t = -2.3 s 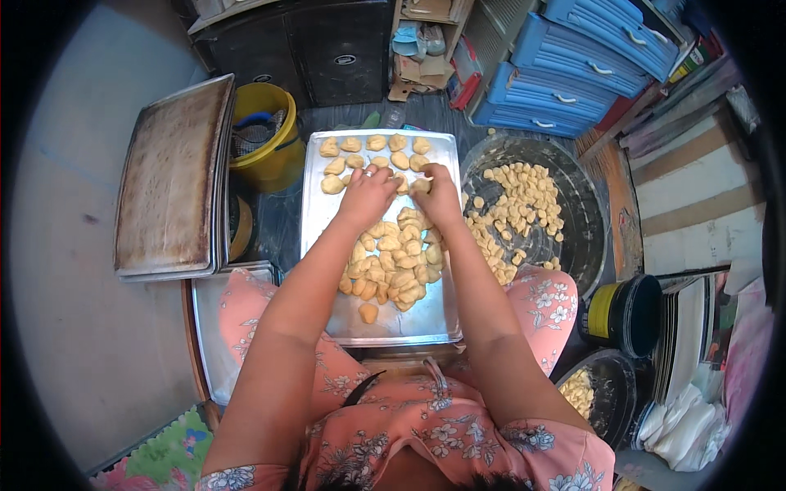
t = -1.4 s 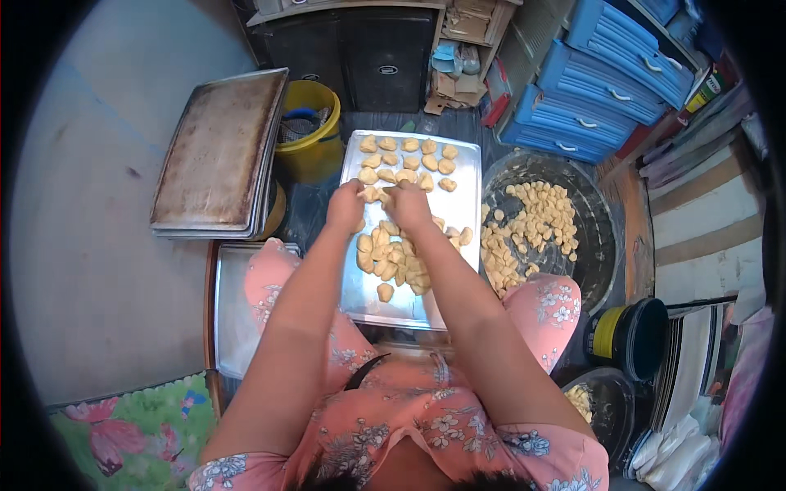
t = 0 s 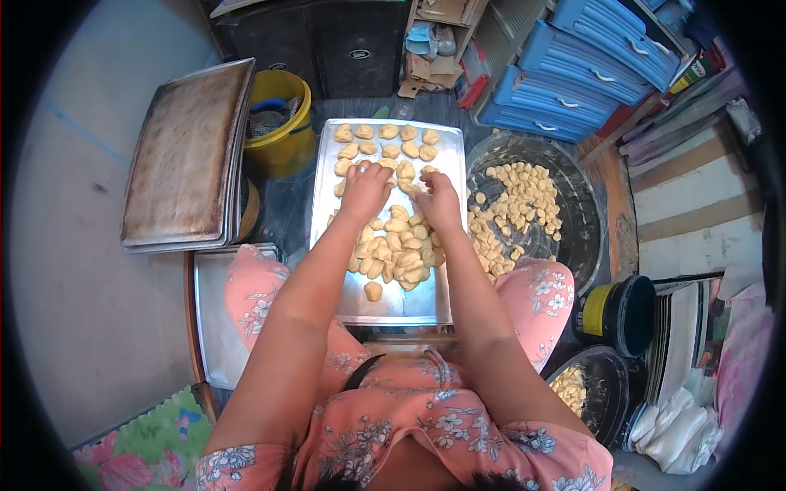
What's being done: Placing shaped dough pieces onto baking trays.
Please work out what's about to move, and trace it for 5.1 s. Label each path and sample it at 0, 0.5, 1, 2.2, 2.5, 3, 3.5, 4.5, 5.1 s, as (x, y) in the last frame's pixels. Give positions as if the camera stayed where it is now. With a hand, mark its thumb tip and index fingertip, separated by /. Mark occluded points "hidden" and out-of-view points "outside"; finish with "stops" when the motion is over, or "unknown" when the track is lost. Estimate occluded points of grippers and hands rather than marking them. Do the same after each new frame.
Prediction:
left hand: (392, 187)/(391, 173) (410, 185)/(407, 175) (337, 199)/(333, 182) (344, 185)/(349, 181) (343, 186)/(347, 182) (343, 185)/(348, 182) (343, 185)/(347, 181) (348, 194)/(347, 183) (355, 192)/(357, 179)
right hand: (414, 193)/(422, 177) (436, 183)/(442, 179) (432, 166)/(436, 152) (434, 159)/(444, 147) (437, 171)/(442, 164) (442, 187)/(436, 176) (411, 174)/(409, 164) (392, 150)/(395, 145) (393, 170)/(389, 166)

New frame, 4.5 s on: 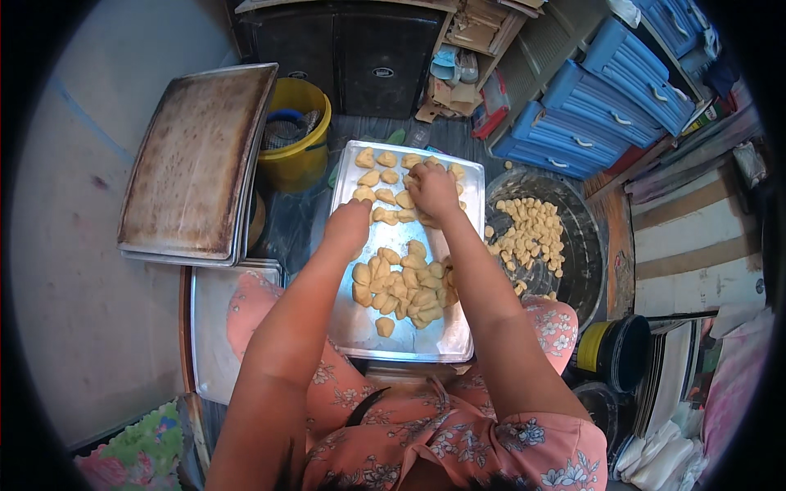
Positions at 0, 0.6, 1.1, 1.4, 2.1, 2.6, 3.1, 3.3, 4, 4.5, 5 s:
right hand: (411, 181)/(414, 175) (411, 202)/(407, 197) (409, 221)/(408, 209) (438, 209)/(444, 196) (457, 169)/(462, 161) (455, 190)/(472, 185) (431, 195)/(434, 180) (435, 200)/(437, 186) (435, 165)/(427, 155) (441, 196)/(436, 189) (435, 204)/(440, 198)

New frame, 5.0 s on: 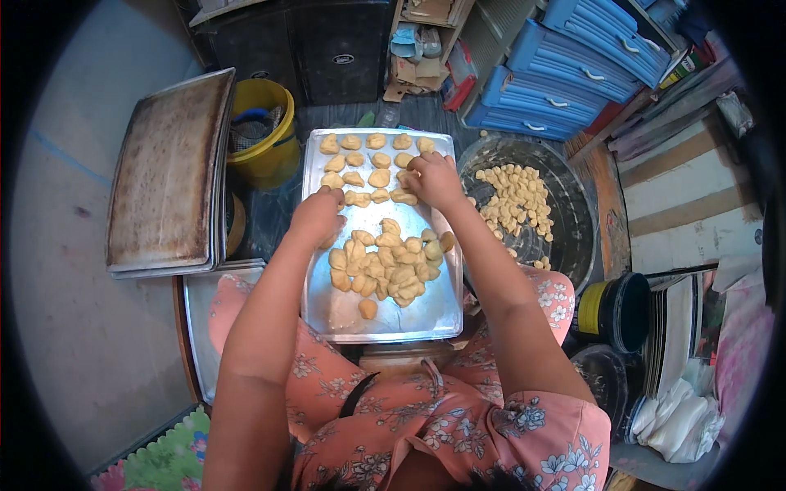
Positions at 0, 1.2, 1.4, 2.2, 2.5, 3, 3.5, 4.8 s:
left hand: (341, 221)/(337, 203) (341, 218)/(340, 204) (342, 220)/(341, 204) (346, 224)/(359, 198) (345, 226)/(359, 207) (341, 217)/(351, 204) (331, 215)/(336, 198) (322, 219)/(330, 203)
right hand: (405, 180)/(409, 174) (385, 151)/(377, 138) (380, 192)/(374, 185) (362, 175)/(356, 166) (363, 160)/(358, 154) (361, 144)/(350, 135) (340, 147)/(332, 140) (369, 221)/(365, 213)

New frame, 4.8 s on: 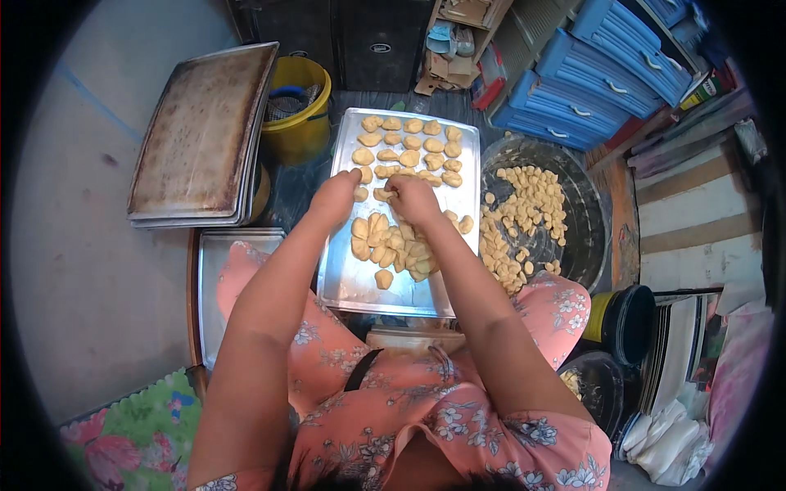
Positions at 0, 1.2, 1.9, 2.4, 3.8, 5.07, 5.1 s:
dough piece: hidden (450, 215) (450, 191) stops
left hand: (348, 192)/(357, 178) (412, 201)/(420, 189) (361, 213)/(360, 201) (351, 207)/(348, 195) (416, 213)/(421, 207) (353, 207)/(347, 193) (354, 206)/(347, 192)
right hand: (393, 199)/(389, 191) (451, 220)/(452, 206) (445, 197)/(446, 190) (384, 216)/(384, 205) (438, 219)/(442, 206) (446, 236)/(444, 232) (446, 235)/(444, 232)

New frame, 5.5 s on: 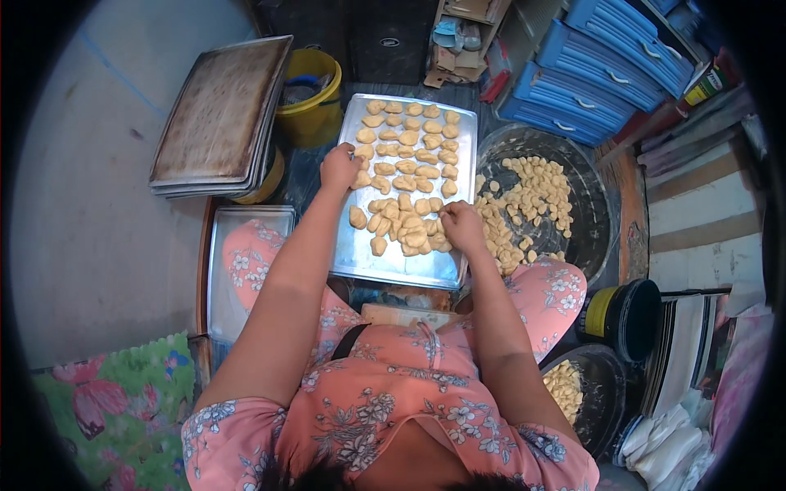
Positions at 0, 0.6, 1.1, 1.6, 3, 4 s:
left hand: (358, 155)/(352, 148) (380, 163)/(377, 154) (380, 186)/(386, 179) (408, 183)/(411, 177) (360, 199)/(358, 188) (353, 193)/(351, 183)
right hand: (442, 211)/(445, 208) (444, 211)/(444, 210) (441, 210)/(444, 208) (446, 208)/(443, 199) (388, 197)/(385, 187) (412, 176)/(418, 167)

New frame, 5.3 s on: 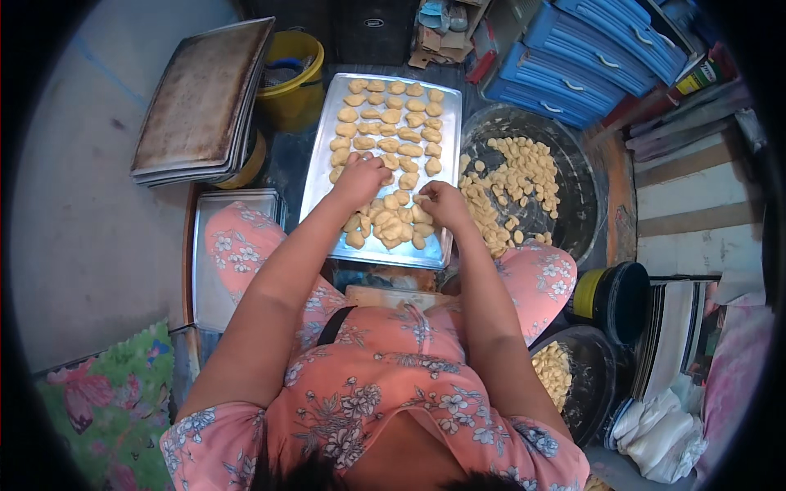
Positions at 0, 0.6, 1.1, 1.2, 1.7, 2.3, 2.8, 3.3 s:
left hand: (380, 180)/(388, 177) (346, 202)/(345, 191) (337, 195)/(337, 186) (339, 199)/(341, 187) (344, 192)/(344, 175) (376, 210)/(374, 200) (383, 197)/(388, 189) (401, 194)/(407, 187)
right hand: (420, 199)/(425, 188) (385, 190)/(382, 181) (370, 185)/(369, 175) (370, 188)/(367, 180) (396, 207)/(397, 197) (394, 185)/(394, 180) (407, 200)/(415, 191) (428, 198)/(432, 191)

